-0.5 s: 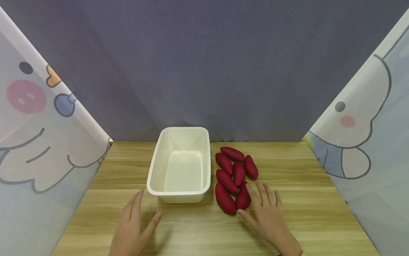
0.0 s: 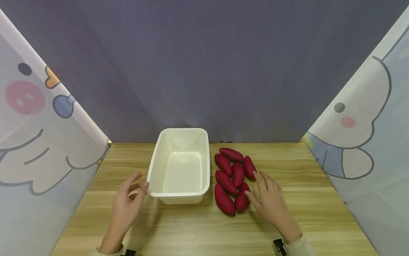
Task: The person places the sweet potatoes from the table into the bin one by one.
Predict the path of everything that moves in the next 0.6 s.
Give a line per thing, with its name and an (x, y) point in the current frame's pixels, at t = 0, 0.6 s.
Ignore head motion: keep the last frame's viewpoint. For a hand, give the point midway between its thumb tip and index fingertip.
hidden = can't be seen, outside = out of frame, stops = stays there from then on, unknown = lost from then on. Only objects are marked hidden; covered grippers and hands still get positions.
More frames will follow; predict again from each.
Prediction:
right hand: (251, 184) (256, 168)

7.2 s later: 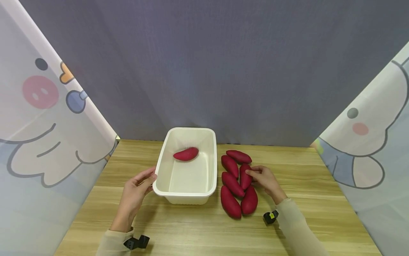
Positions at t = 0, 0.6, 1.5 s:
red sweet potato: (245, 176) (246, 170) (215, 138)
right hand: (250, 172) (252, 165) (218, 131)

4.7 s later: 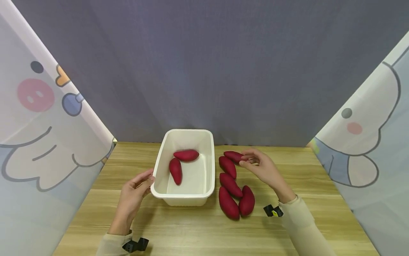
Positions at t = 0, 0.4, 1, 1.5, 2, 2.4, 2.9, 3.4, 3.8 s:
red sweet potato: (235, 157) (235, 157) (236, 157) (236, 157) (236, 156) (236, 155) (231, 144) (209, 134) (187, 131)
right hand: (241, 159) (249, 158) (247, 158) (247, 158) (245, 158) (246, 156) (242, 143) (219, 132) (196, 128)

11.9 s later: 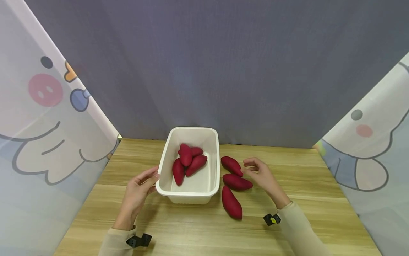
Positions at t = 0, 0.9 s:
right hand: (244, 168) (245, 189)

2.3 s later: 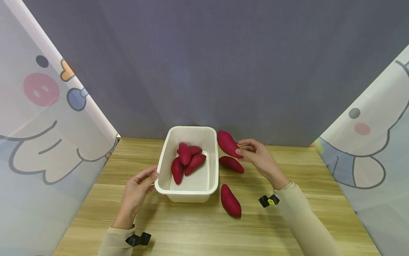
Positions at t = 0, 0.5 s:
red sweet potato: (228, 144) (192, 128)
right hand: (238, 149) (199, 129)

